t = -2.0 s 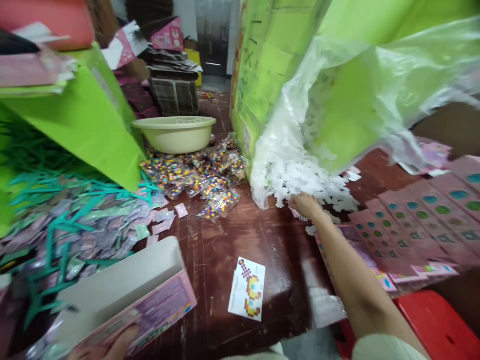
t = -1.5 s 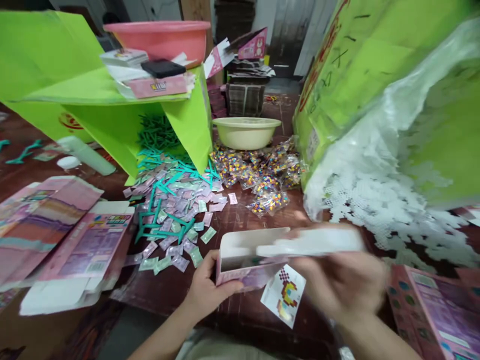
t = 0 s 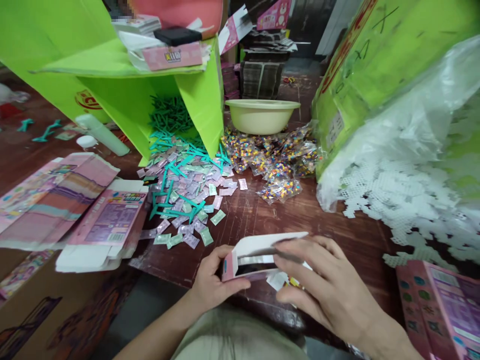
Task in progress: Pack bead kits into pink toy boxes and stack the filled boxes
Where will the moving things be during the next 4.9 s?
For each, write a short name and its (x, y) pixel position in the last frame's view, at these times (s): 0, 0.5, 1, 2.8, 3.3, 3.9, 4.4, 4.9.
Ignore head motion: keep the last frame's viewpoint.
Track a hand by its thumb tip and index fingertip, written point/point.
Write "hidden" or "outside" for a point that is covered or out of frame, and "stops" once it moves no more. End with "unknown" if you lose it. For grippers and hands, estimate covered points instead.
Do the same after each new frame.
pink toy box: (259, 260) (254, 268) (253, 289) hidden hidden (408, 289) stops
pink toy box: (111, 220) (111, 220) (111, 220) (109, 224) (126, 227) (206, 250) (238, 270) (242, 272)
left hand: (248, 285)/(238, 254) (238, 267)/(227, 237) (241, 272)/(240, 256) (159, 227)/(145, 218) (130, 221)/(108, 208) (204, 245)/(203, 216) (232, 259)/(224, 224) (224, 234)/(227, 235)
right hand: (280, 286)/(276, 263) (277, 262)/(275, 247) (275, 264)/(273, 248) unknown

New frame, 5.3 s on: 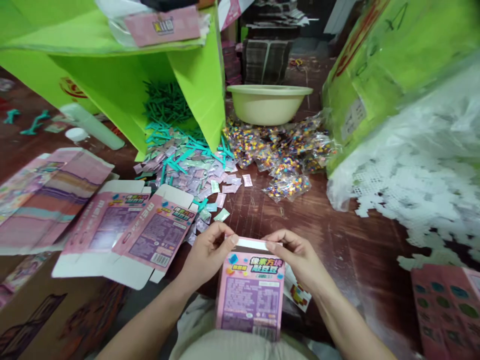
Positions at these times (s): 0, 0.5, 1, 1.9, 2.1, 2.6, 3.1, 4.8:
pink toy box: (251, 290) (241, 286) (217, 279) (213, 272) (213, 272) (215, 275) (220, 242) hidden
pink toy box: (159, 235) (159, 235) (159, 235) (142, 212) (120, 217) (124, 215) stops
teal plastic tool: hidden hidden hidden hidden (213, 204) (282, 231) (303, 262) hidden
left hand: (238, 235)/(233, 241) (221, 236)/(221, 242) (189, 255)/(186, 251) (168, 232)/(165, 217) (158, 227)/(147, 212) (212, 263)/(225, 237) (277, 243)/(283, 236) unknown
right hand: (265, 242)/(266, 242) (253, 244)/(253, 245) (231, 227)/(226, 226) (202, 206)/(202, 202) (221, 211)/(217, 203) (288, 240)/(284, 232) (310, 272)/(312, 268) (301, 190)/(295, 178)

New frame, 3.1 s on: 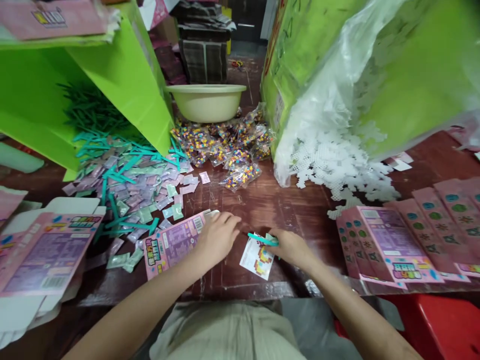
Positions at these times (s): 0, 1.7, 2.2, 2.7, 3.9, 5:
pink toy box: (179, 245) hidden hidden (196, 231) (232, 247) (227, 240)
white plastic pegboard: hidden hidden (304, 171) (302, 169) (240, 195) (222, 224)
bag of colorful beads: hidden (238, 167) (305, 156) (307, 174) (229, 222) hidden
right hand: (268, 246)/(270, 243) (250, 179)/(244, 169) (307, 148)/(314, 147) (308, 155)/(303, 162) (240, 213)/(251, 170) (244, 234)/(248, 199)

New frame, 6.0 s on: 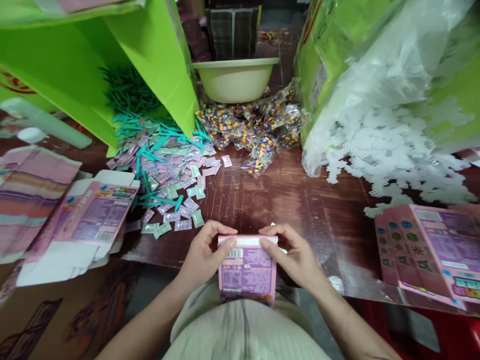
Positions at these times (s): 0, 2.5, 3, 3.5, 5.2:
pink toy box: (247, 268) (479, 257) stops
pink toy box: (100, 215) (242, 234) (250, 261) (206, 244) (215, 249)
pixel pattern card: (280, 247) (280, 247) (280, 247) (278, 244) (258, 142)
right hand: (264, 241)/(265, 239) (270, 241)/(274, 231) (264, 228)/(264, 227) (279, 240)/(284, 226) (263, 140)/(283, 138)

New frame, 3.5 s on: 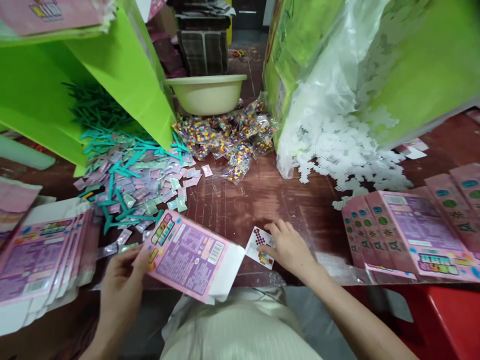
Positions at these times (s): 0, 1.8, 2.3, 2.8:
pixel pattern card: (261, 247) (235, 151) (293, 175) (290, 167)
bag of colorful beads: (238, 163) (236, 169) (294, 218) (294, 218)
left hand: (149, 250)/(146, 250) (183, 258)/(184, 239) unknown
right hand: (262, 243)/(265, 228) (240, 148)/(258, 145) (289, 166)/(292, 165) (287, 158)/(302, 152)

